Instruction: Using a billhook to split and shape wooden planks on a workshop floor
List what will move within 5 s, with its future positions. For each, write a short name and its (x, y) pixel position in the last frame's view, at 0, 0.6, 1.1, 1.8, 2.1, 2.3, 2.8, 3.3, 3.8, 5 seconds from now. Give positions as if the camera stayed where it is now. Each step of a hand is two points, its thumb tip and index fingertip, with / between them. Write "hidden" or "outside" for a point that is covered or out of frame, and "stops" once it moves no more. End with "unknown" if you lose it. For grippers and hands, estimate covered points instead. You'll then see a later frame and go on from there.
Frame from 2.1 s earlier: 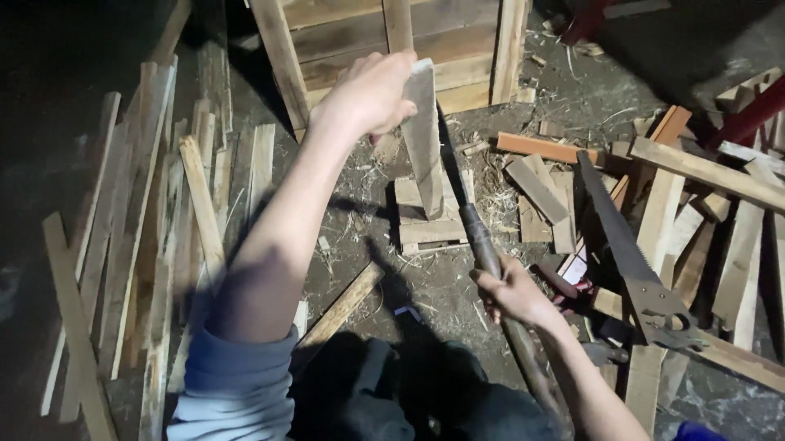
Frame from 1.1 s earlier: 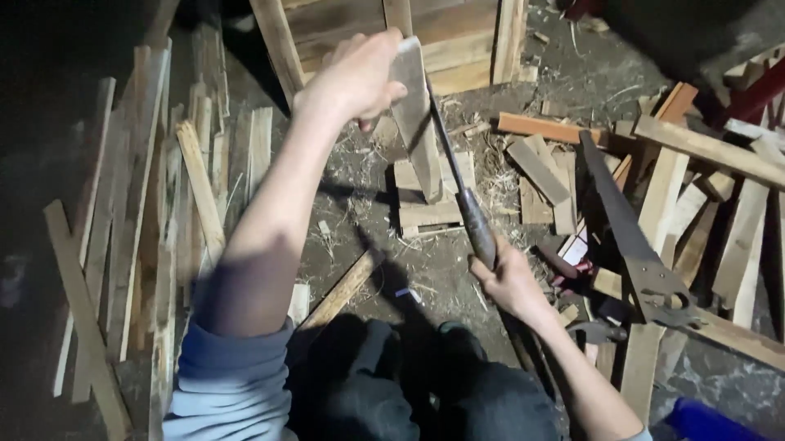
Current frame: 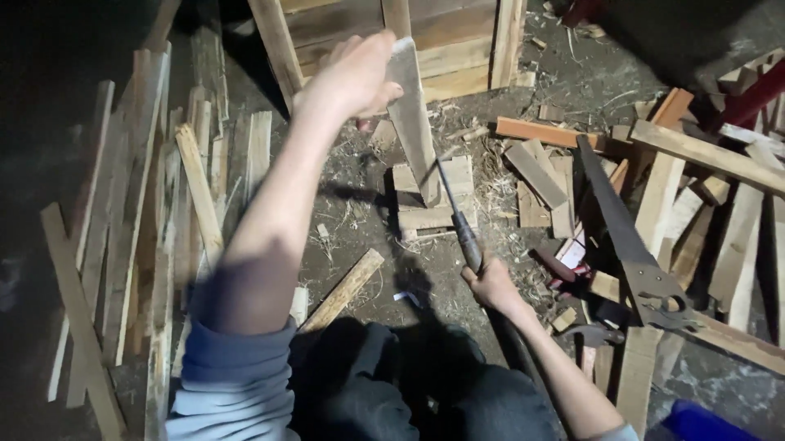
short pale wooden plank: (415, 125) (416, 124) (417, 124) (412, 125) (405, 131) (406, 128) (407, 130) (404, 132) (404, 133) (393, 136)
long-handled billhook: (470, 245) (470, 238) (470, 244) (484, 234) (474, 254) (486, 233) (479, 258) (472, 255) (470, 245) (471, 259)
left hand: (391, 91)/(382, 61) (400, 88)/(394, 54) (401, 87)/(393, 60) (387, 90)/(381, 55) (377, 97)/(374, 61) (382, 94)/(372, 57) (383, 97)/(382, 60) (376, 99)/(371, 66) (377, 104)/(369, 70) (358, 113)/(359, 72)
right hand: (468, 273)/(479, 241) (470, 273)/(474, 264) (464, 271)/(470, 272) (480, 270)/(483, 256) (472, 282)/(483, 300) (479, 273)/(482, 265) (479, 287)/(493, 288) (469, 282)/(475, 283) (466, 272)/(472, 271) (468, 280)/(474, 293)

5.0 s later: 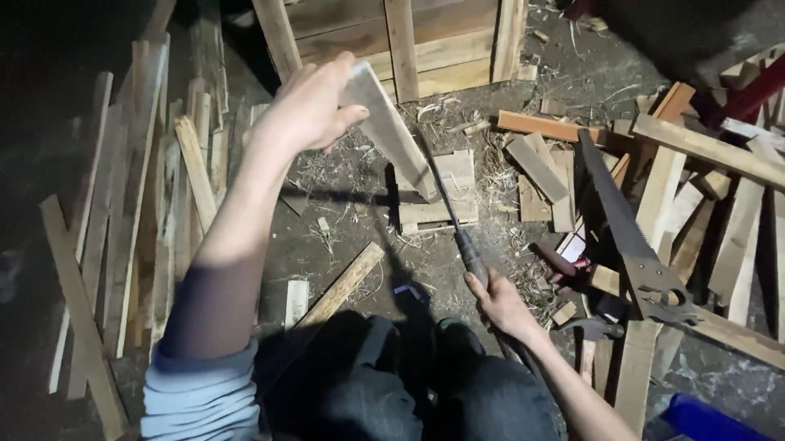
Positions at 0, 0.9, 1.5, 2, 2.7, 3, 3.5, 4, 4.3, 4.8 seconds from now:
short pale wooden plank: (392, 134) (386, 141) (400, 136) (402, 136) (406, 137) (398, 131) (396, 132) (412, 133) stops
long-handled billhook: (471, 257) (473, 264) (475, 269) (474, 265) (474, 249) (474, 263) (470, 254) (480, 257) (479, 240) (474, 252)
left hand: (357, 111)/(358, 69) (353, 122)/(356, 81) (372, 113)/(368, 79) (376, 107)/(370, 78) (380, 108)/(376, 78) (365, 106)/(357, 74) (371, 107)/(360, 70) (388, 107)/(386, 74) (398, 101)/(396, 64) (394, 99)/(393, 71)
right hand: (468, 279)/(474, 291) (471, 286)/(478, 292) (475, 294)/(481, 302) (471, 291)/(479, 304) (470, 274)/(474, 281) (470, 286)/(478, 290) (467, 278)/(476, 278) (479, 281)/(481, 295) (476, 269)/(481, 269) (476, 274)/(479, 298)

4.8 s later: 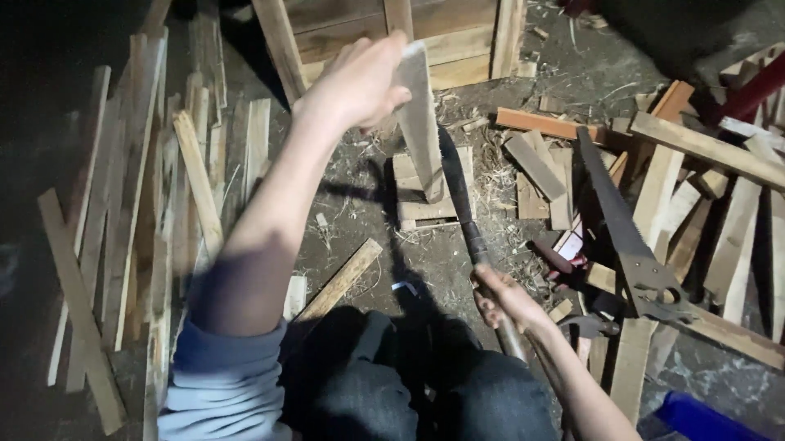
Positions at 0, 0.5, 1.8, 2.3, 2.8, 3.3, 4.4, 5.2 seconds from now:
short pale wooden plank: (420, 123) (417, 123) (410, 123) (410, 128) (415, 130) (415, 129) (412, 131) (364, 213)
long-handled billhook: (476, 247) (506, 230) (479, 256) (482, 255) (474, 257) (478, 249) (483, 269) (482, 259)
left hand: (398, 92)/(397, 63) (393, 92)/(386, 65) (381, 95)/(373, 58) (384, 98)/(377, 62) (398, 97)/(392, 71) (394, 93)/(389, 67) (386, 102)/(380, 71) (332, 239)/(331, 213)
right hand: (478, 269)/(480, 293) (491, 263)/(497, 256) (474, 281)/(482, 287) (487, 276)/(489, 299) (472, 283)/(472, 281) (474, 279)/(482, 288) (482, 293)/(491, 302) (457, 237)/(440, 252)

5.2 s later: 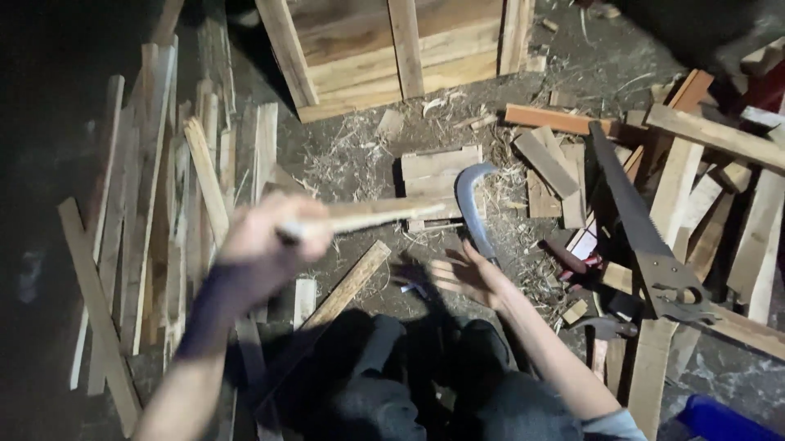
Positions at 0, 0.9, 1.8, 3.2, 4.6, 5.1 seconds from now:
short pale wooden plank: (365, 216) (417, 133) (381, 148) (435, 140) (405, 142) (396, 146)
long-handled billhook: (489, 261) (481, 293) (499, 276) (523, 216) (501, 220) (498, 224)
left hand: (333, 241)/(333, 216) (349, 187)/(332, 114) (337, 112)/(333, 94) (434, 107)/(425, 88) (380, 113)/(374, 79) (365, 125)/(359, 101)
right hand: (463, 238)/(447, 253) (413, 164)/(402, 134) (493, 297)/(512, 282) (504, 235)/(510, 196) (488, 229)/(487, 218) (486, 232)/(482, 237)

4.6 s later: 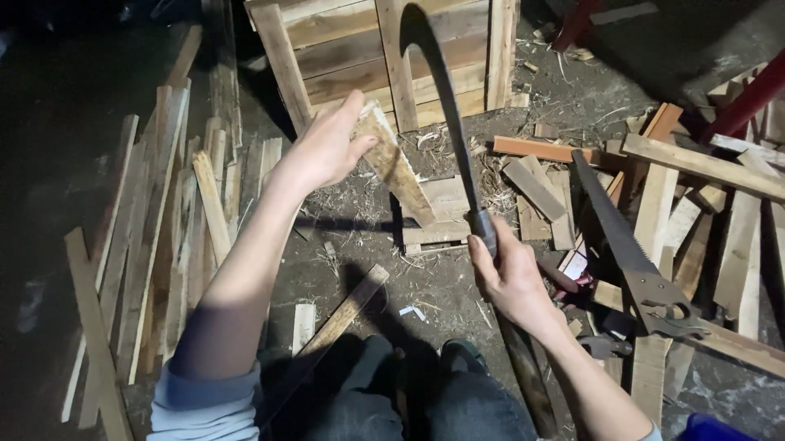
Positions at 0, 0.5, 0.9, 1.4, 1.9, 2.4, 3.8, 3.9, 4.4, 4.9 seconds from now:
short pale wooden plank: (392, 164) (383, 168) (381, 169) (380, 170) (383, 167) (384, 172) (378, 175) (377, 174) (376, 173) (380, 179)
long-handled billhook: (483, 233) (482, 237) (463, 244) (466, 239) (471, 230) (454, 249) (458, 250) (472, 241) (462, 243) (452, 254)
left hand: (368, 139)/(362, 108) (355, 150)/(349, 129) (352, 151)/(343, 124) (349, 150)/(339, 122) (356, 145)/(349, 122) (353, 145)/(344, 124) (352, 150)/(342, 124) (348, 152)/(334, 120) (342, 151)/(329, 124) (348, 152)/(337, 133)
right hand: (472, 242)/(471, 232) (472, 245)/(469, 250) (457, 251)/(456, 261) (459, 243)/(457, 252) (464, 233)/(462, 242) (449, 253)/(447, 264) (453, 255)/(455, 268) (465, 249)/(466, 261) (455, 245)/(454, 257) (449, 262)/(449, 272)

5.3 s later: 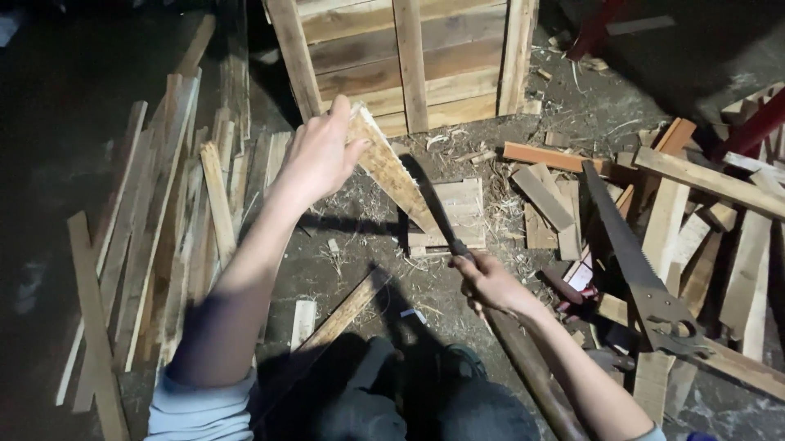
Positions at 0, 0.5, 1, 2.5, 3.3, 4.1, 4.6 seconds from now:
long-handled billhook: (460, 251) (463, 251) (478, 249) (461, 258) (459, 253) (466, 272) (467, 274)
left hand: (361, 141)/(348, 117) (356, 141)/(345, 117) (359, 141)/(344, 118) (370, 133)/(359, 113) (366, 132)/(353, 112) (363, 136)/(354, 106) (349, 131)/(350, 111)
right hand: (459, 259)/(457, 272) (460, 258)/(459, 271) (474, 257)/(473, 268) (454, 264)/(456, 274) (453, 263)/(456, 269) (463, 285)/(471, 294) (466, 287)/(472, 278)

